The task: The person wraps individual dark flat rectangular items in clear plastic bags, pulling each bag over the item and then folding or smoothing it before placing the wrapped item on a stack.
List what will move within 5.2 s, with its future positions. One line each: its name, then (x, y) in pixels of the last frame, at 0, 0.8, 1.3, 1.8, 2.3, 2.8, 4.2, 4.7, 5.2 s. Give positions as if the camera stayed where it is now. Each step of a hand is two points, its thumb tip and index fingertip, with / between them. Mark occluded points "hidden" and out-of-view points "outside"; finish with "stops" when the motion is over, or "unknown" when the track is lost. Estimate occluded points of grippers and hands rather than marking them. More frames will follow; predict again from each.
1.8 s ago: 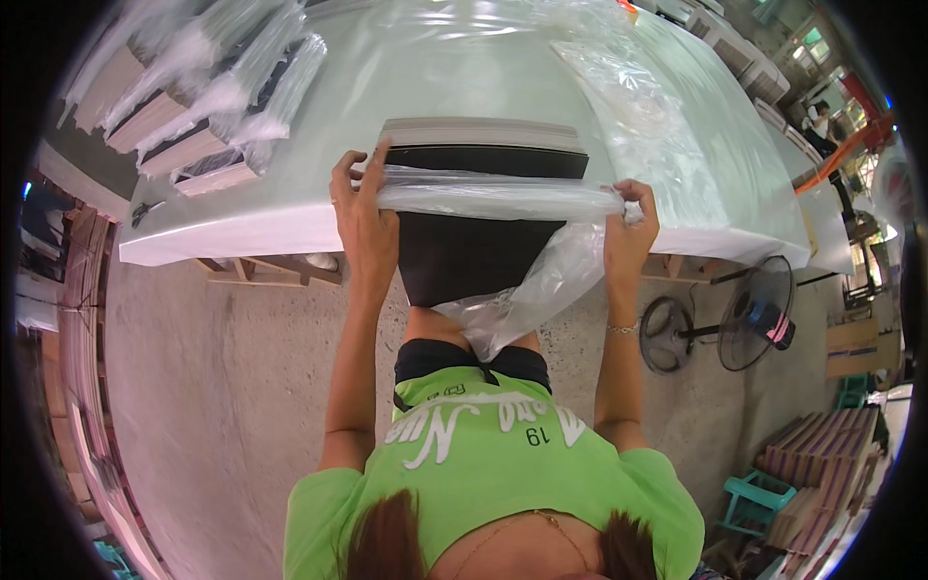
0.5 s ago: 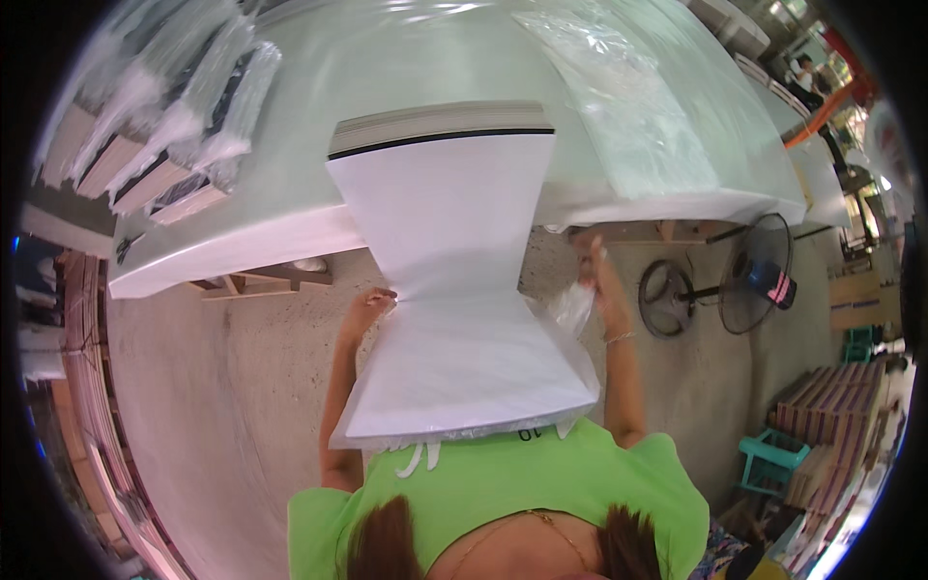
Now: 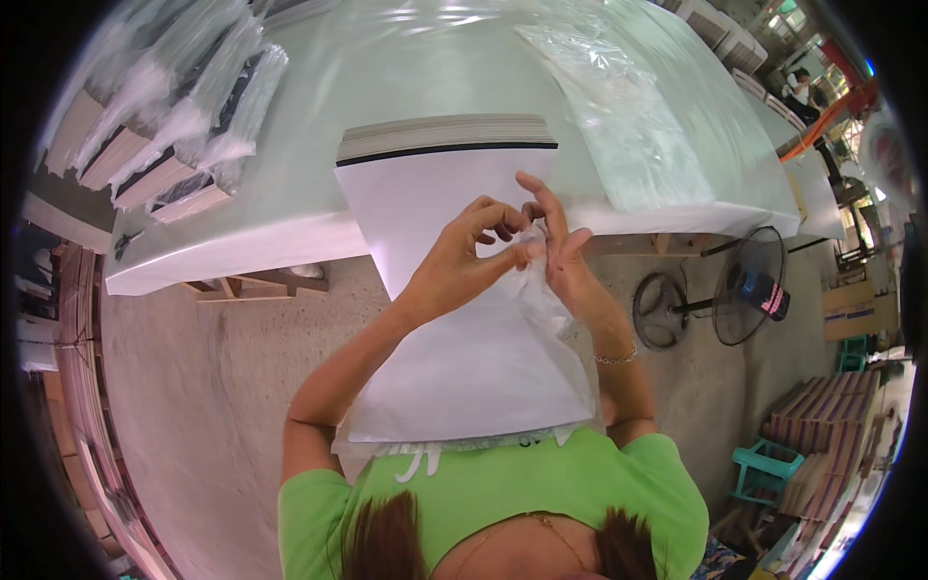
black and white board: (435, 215) (435, 215) (435, 215) (435, 215) (435, 215) (435, 215) (426, 238) (435, 265) (463, 375)
clear plastic bag: (536, 283) (450, 289) (437, 295) (393, 321) (202, 564) (189, 541) (269, 253) (409, 231) (467, 382)
left hand: (529, 242)/(524, 232) (421, 212)/(431, 221) (452, 221)/(448, 228) (456, 242)/(452, 242) (416, 241)/(429, 245) (354, 227)/(385, 232) (325, 212)/(335, 163) (331, 245)/(351, 205) (391, 316)/(394, 307)
right hand: (582, 225)/(524, 184) (513, 262)/(534, 201) (513, 267)/(525, 215) (500, 267)/(508, 215) (507, 231)/(506, 226) (524, 234)/(514, 239) (581, 184)/(575, 149) (594, 201)/(567, 175) (527, 310)/(525, 303)

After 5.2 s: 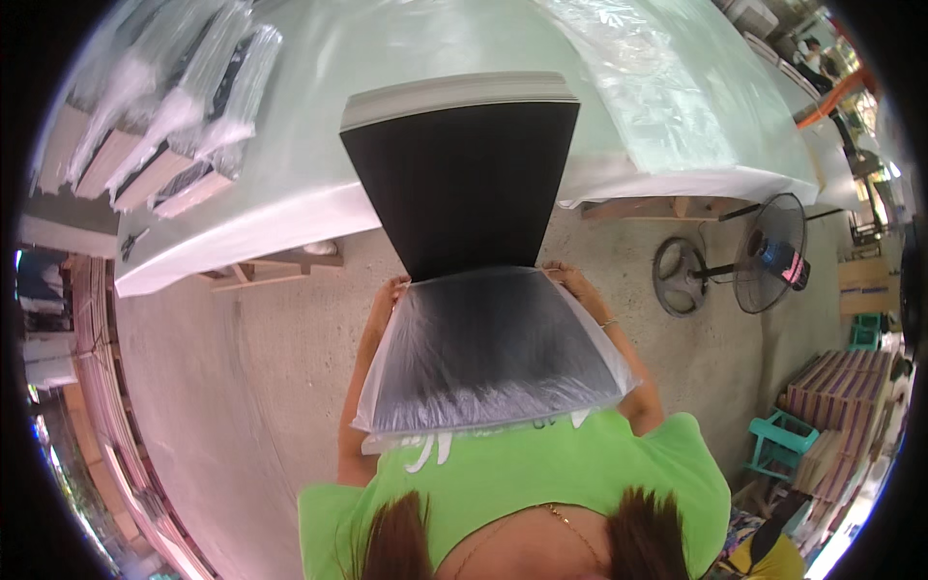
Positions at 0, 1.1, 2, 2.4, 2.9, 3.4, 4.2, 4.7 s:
black and white board: (486, 348) (477, 367) stops
clear plastic bag: (490, 355) (480, 375) stops
clear plastic bag: hidden hidden (604, 200) (547, 240) (528, 259) (480, 259) (512, 267) (504, 243)
clear plastic bag: hidden hidden (627, 232) (584, 164) (565, 151) (507, 185) (555, 278) (525, 278)
left hand: (407, 290)/(410, 280) (341, 304)/(343, 297) (572, 244)/(534, 126) (360, 186)/(464, 211) (431, 229)/(444, 231) (459, 235)/(469, 235) (499, 265)/(485, 256) (382, 203)/(365, 195)
right hand: (547, 276)/(544, 269) (656, 101)/(662, 105) (583, 146)/(585, 144) (673, 110)/(654, 106) (654, 132)/(653, 129) (524, 242)/(526, 217) (539, 261)/(533, 226) (596, 202)/(593, 198)

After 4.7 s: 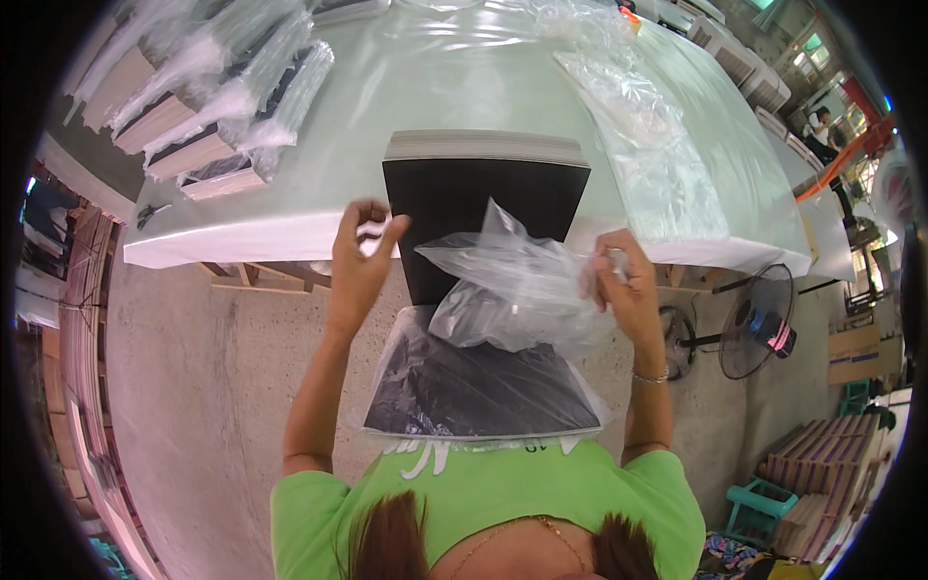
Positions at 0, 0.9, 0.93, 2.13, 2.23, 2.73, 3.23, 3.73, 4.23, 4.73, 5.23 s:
black and white board: (476, 210) (476, 210) (476, 210) (476, 210) (476, 210) (476, 210) (489, 257) (483, 302) (487, 363) stops
clear plastic bag: (515, 283) (520, 292) (519, 291) (503, 250) (521, 251) (511, 212) (508, 223) (486, 305) (489, 371) stops
clear plastic bag: (529, 316) (551, 388) (553, 398) (567, 362) (581, 353) (574, 300) (575, 299) (567, 352) (584, 337) (576, 300) (591, 278)
left hand: (415, 228)/(399, 218) (435, 210)/(477, 211) (430, 210)/(473, 208) (356, 230)/(387, 207) (364, 254)/(412, 235) (385, 218)/(391, 178) (367, 238)/(383, 186) (378, 304)/(391, 284) (392, 300)/(393, 294) (567, 271)/(556, 251) (565, 258)/(573, 237)
right hand: (599, 257)/(598, 254) (595, 365)/(561, 344) (593, 368)/(559, 346) (682, 306)/(632, 290) (698, 297)/(657, 271) (623, 229)/(626, 209) (620, 230)/(611, 187) (596, 302)/(588, 287) (613, 281)/(596, 286) (643, 242)/(572, 184) (683, 249)/(598, 144)

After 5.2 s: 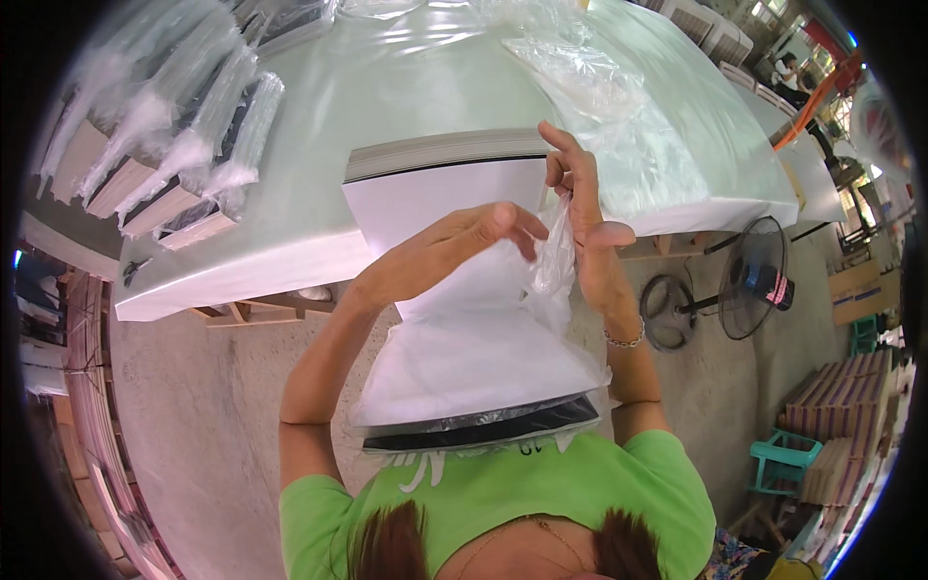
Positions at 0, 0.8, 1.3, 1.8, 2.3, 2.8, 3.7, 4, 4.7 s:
black and white board: (447, 210) (447, 210) (447, 210) (447, 210) (447, 210) (447, 210) (447, 210) (447, 210) (440, 265)
clear plastic bag: (551, 275) (530, 285) (526, 264) (518, 271) (488, 228) (491, 268) (472, 252) (438, 228) (448, 226)
left hand: (524, 258)/(534, 232) (531, 226)/(535, 247) (514, 224)/(510, 240) (513, 228)/(508, 237) (400, 187)/(395, 191) (412, 200)/(445, 214) (342, 304)/(380, 273) (345, 228)/(339, 231) (340, 262)/(340, 214)
right hand: (643, 232)/(543, 132) (613, 243)/(542, 126) (603, 241)/(546, 138) (545, 241)/(536, 170) (590, 211)/(594, 205) (584, 263)/(565, 256) (687, 219)/(628, 163) (583, 232)/(581, 181) (592, 211)/(579, 176)

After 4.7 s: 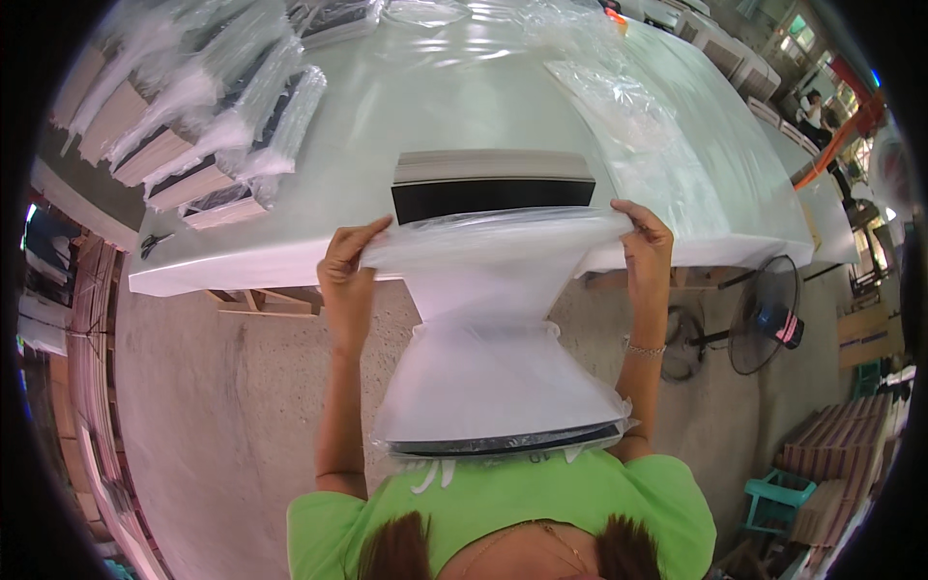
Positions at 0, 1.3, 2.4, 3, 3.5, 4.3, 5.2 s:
black and white board: (490, 275) (497, 387) (502, 396) stops
clear plastic bag: (496, 239) (501, 397) (503, 405) stops
clear plastic bag: hidden hidden (643, 146) (644, 154) (637, 147) (563, 267) (515, 295)
clear plastic bag: hidden hidden hidden hidden hidden (621, 310) (534, 244)
left hand: (377, 262)/(383, 215) (416, 332)/(411, 308) (392, 335)/(390, 323) (379, 355)/(376, 342) (342, 304)/(337, 294) (444, 243)/(476, 253) (513, 282)/(509, 282)
right hand: (624, 239)/(615, 204) (557, 337)/(554, 312) (659, 190)/(663, 192) (664, 173)/(666, 181) (669, 148)/(671, 142) (683, 175)/(664, 178) (516, 298)/(521, 268)

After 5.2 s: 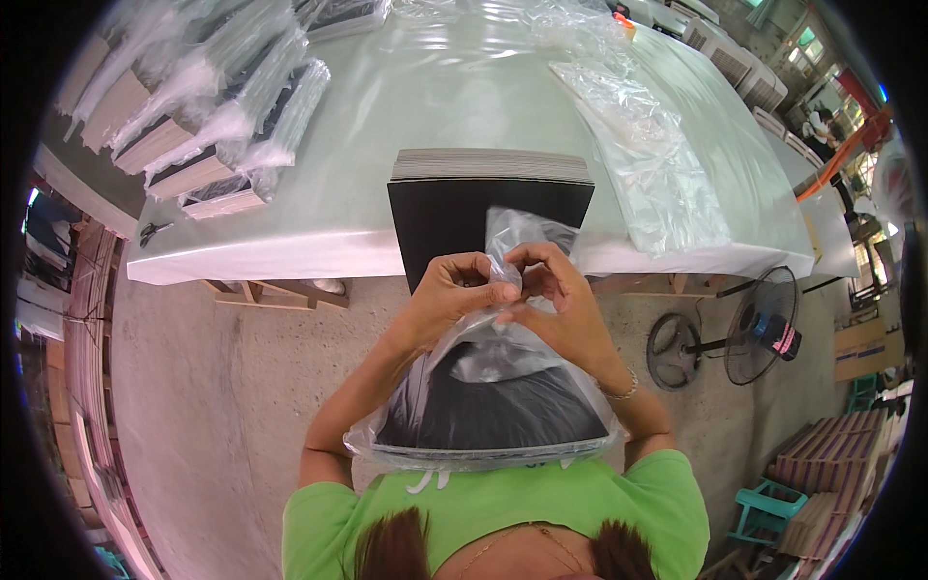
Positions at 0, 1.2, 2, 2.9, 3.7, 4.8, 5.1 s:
black and white board: (471, 229) (471, 229) (471, 229) (471, 229) (493, 269) (481, 394) (480, 397)
clear plastic bag: (508, 297) (479, 293) (548, 320) (546, 288) (521, 234) (483, 407) (482, 409)
clear plastic bag: (529, 246) (399, 311) (512, 359) (543, 361) (506, 300) (588, 383) (627, 334)
left hand: (506, 284)/(502, 284) (529, 300)/(520, 284) (494, 230)/(503, 254) (391, 258)/(431, 263) (375, 236)/(389, 177) (405, 337)/(412, 334) (435, 299)/(439, 295)
right hand: (509, 301)/(515, 270) (536, 291)/(528, 280) (595, 347)/(561, 323) (676, 284)/(632, 249) (614, 222)/(609, 194) (555, 342)/(551, 341) (733, 246)/(704, 231)

